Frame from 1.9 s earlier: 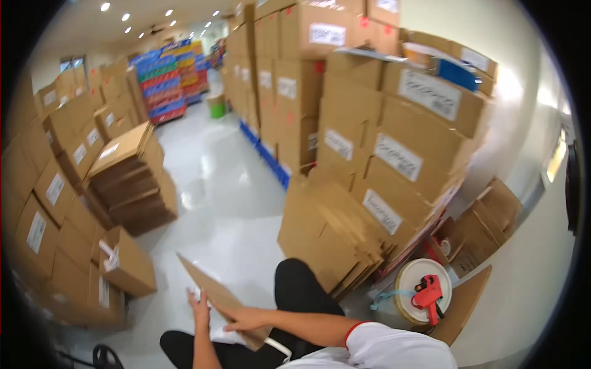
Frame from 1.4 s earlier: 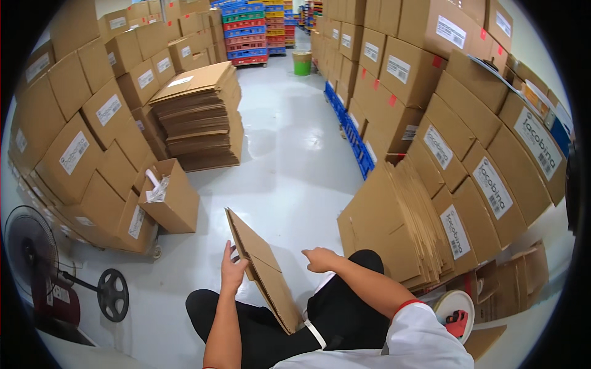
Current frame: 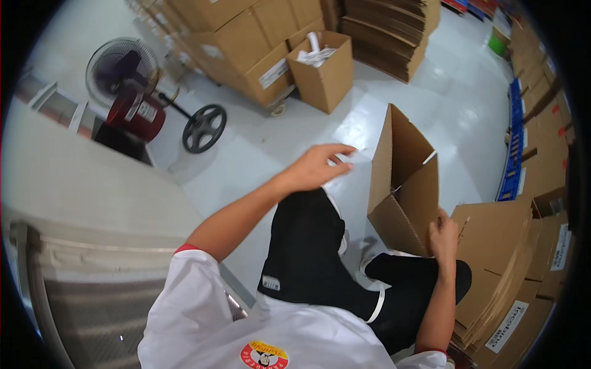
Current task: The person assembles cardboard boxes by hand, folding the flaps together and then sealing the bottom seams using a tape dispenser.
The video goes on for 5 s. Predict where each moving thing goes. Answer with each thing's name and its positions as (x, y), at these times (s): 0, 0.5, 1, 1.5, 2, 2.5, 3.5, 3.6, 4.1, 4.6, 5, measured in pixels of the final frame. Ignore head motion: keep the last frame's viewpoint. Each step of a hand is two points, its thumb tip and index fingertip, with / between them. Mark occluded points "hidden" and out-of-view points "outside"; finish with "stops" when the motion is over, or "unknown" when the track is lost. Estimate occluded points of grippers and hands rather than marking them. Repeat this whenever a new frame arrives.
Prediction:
brown cardboard box: (404, 184) (412, 173) (411, 168) (411, 169) (412, 167) (410, 170) (397, 185) (395, 184) (392, 195) (382, 198) (374, 192)
left hand: (348, 167)/(351, 148) (330, 88)/(322, 68) (323, 82)/(320, 69) (308, 88)/(313, 82) (322, 79)/(316, 80) (398, 99)/(384, 88) (396, 244)/(389, 231) (396, 223)/(383, 214) (404, 169)/(407, 125) (370, 216)/(390, 169) (366, 210)/(383, 173)
right hand: (435, 220)/(437, 204) (427, 224)/(427, 216) (428, 220)/(429, 211) (427, 220)/(427, 214) (424, 222)/(424, 214) (420, 226)/(423, 204) (421, 212)/(427, 196) (417, 212)/(426, 195) (414, 216)/(424, 193) (414, 215)/(427, 193) (408, 198)/(423, 181)

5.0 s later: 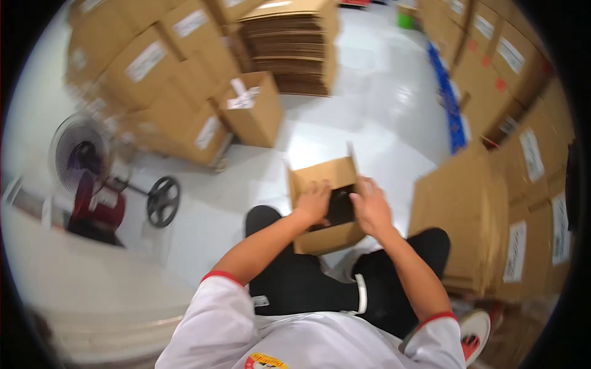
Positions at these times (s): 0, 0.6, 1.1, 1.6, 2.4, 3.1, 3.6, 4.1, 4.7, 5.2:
brown cardboard box: (326, 203) (326, 201) (321, 201) (327, 201) (330, 205) (353, 197) (348, 199) (349, 198) stops
blue tape dispenser: hidden hidden hidden hidden hidden hidden (472, 129) (416, 182) (405, 187) (408, 193)
left hand: (328, 222)/(330, 183) (350, 222)/(341, 171) (333, 209)/(335, 177) (304, 161)/(284, 152) (318, 171)/(308, 159) (329, 179)/(314, 163) (320, 185)/(299, 171) (320, 184)/(303, 169) (322, 185)/(307, 168) (324, 184)/(307, 174)
right hand: (357, 194)/(365, 174) (359, 189)/(360, 180) (340, 194)/(347, 177) (332, 207)/(341, 187) unknown

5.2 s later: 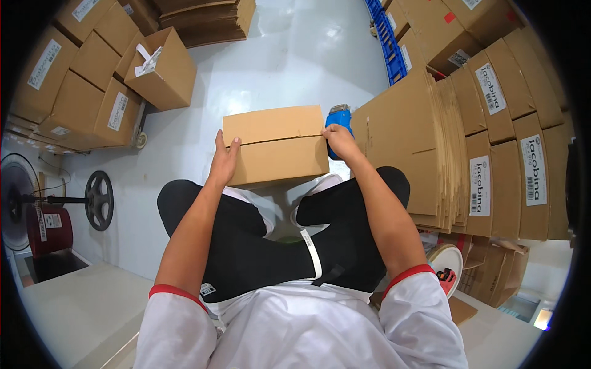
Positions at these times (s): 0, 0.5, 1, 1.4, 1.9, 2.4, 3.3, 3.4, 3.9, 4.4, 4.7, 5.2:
brown cardboard box: (275, 145) (270, 145) (270, 146) (270, 145) (268, 145) (254, 145) hidden hidden hidden (260, 144) (254, 148) (250, 159)
blue tape dispenser: (339, 127) (337, 125) (337, 125) (339, 125) (335, 125) (271, 71) (332, 112) (325, 110) (302, 127) (300, 126) (305, 128) (292, 130)
left hand: (238, 137)/(220, 131) (236, 139)/(228, 134) (234, 138)/(221, 133) (235, 140)/(220, 135) (278, 153)/(266, 129) (276, 155)/(263, 131) unknown
right hand: (321, 127)/(323, 134) (320, 123)/(328, 136) (320, 129)/(325, 139) (321, 131)/(325, 137) (318, 129)/(324, 136) (270, 46)/(271, 60) (337, 86)/(333, 104) (324, 91)/(325, 105) (296, 121)/(303, 120) (293, 124)/(303, 121) (298, 123)/(307, 121) (281, 130)/(296, 124)

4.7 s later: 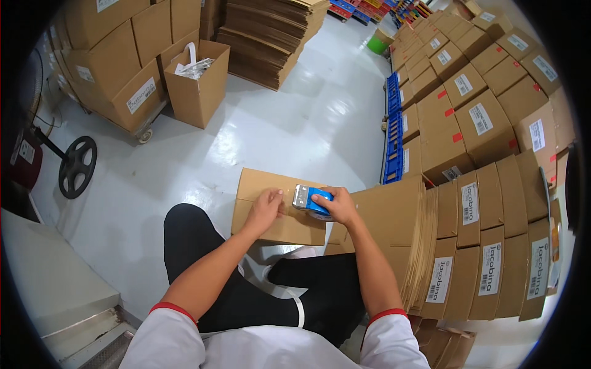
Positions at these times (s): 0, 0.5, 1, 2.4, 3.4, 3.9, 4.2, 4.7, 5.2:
brown cardboard box: (280, 207) (272, 214) (272, 214) (272, 214) (282, 210) (289, 211) (293, 223) (281, 236) (274, 246)
blue tape dispenser: (315, 201) (305, 199) (256, 194) (264, 196) (337, 218) (317, 216) (321, 215) (329, 212) (321, 203)
left hand: (280, 191)/(275, 185) (274, 195)/(272, 197) (220, 186)/(220, 189) (260, 179)/(244, 148) (229, 223)/(239, 172) (296, 236)/(315, 214) (309, 221)/(307, 195) (303, 206)/(273, 193) (287, 176)/(283, 187)
right hand: (313, 196)/(316, 195) (298, 196)/(308, 195) (245, 191)/(268, 191) (250, 194)/(268, 187) (333, 222)/(347, 212) (318, 220)/(323, 215) (334, 213)/(332, 212) (332, 216)/(339, 210) (322, 208)/(322, 189)

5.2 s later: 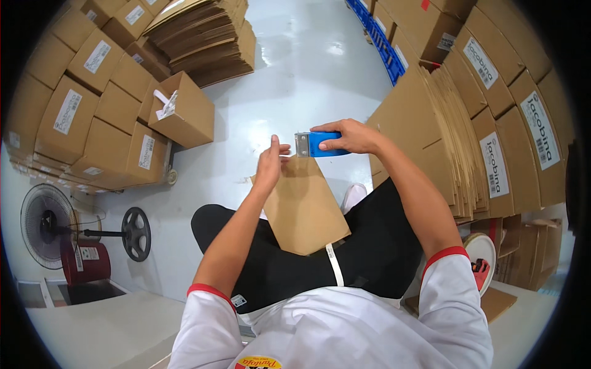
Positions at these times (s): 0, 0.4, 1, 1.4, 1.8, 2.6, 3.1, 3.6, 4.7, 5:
brown cardboard box: (301, 205) (301, 205) (301, 205) (301, 205) (301, 205) (301, 205) (299, 197) (302, 197) (309, 202) (315, 201)
blue tape dispenser: (321, 144) (316, 148) (319, 151) (340, 133) (339, 131) (334, 136) (327, 153) (323, 137) (322, 138) (327, 134)
left hand: (279, 137)/(289, 149) (269, 142)/(292, 152) (289, 148)/(297, 152) (246, 173)/(248, 175) (248, 178)/(246, 178) (249, 180)/(248, 181) (259, 175)/(257, 173) (255, 179)/(257, 178) (267, 171)/(269, 174) (269, 172)/(272, 171)
right hand: (321, 148)/(317, 131) (315, 153)/(307, 135) (316, 154)/(312, 140) (335, 138)/(340, 122) (337, 136)/(342, 118) (330, 142)/(338, 126) (316, 141)/(333, 148) (308, 150)/(313, 144) (307, 150)/(310, 155) (312, 146)/(316, 140)

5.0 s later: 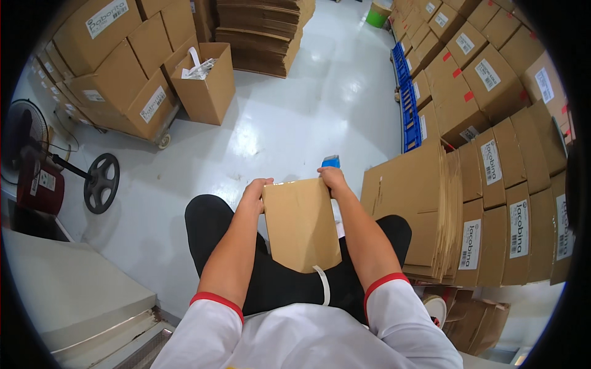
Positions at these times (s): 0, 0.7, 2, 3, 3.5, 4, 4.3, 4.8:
brown cardboard box: (301, 224) (300, 231) (288, 194) (292, 216) (292, 216) (292, 216) (292, 216) (288, 211)
blue tape dispenser: (331, 166) (267, 166) (369, 142) (350, 161) (338, 158) (336, 159) (339, 163) (315, 179)
left hand: (267, 181)/(269, 181) (268, 184)/(278, 188) (278, 168)/(255, 179) (240, 167)/(243, 170) (240, 179)/(239, 179) (241, 182)/(240, 181) (246, 184)/(247, 182) (247, 180)/(236, 176)
right hand: (313, 171)/(318, 168) (266, 148)/(266, 155) (373, 142)/(368, 141) (343, 163)/(353, 151) (333, 163)/(350, 155) (332, 162)/(347, 153) (320, 168)/(330, 162) (308, 170)/(316, 181)

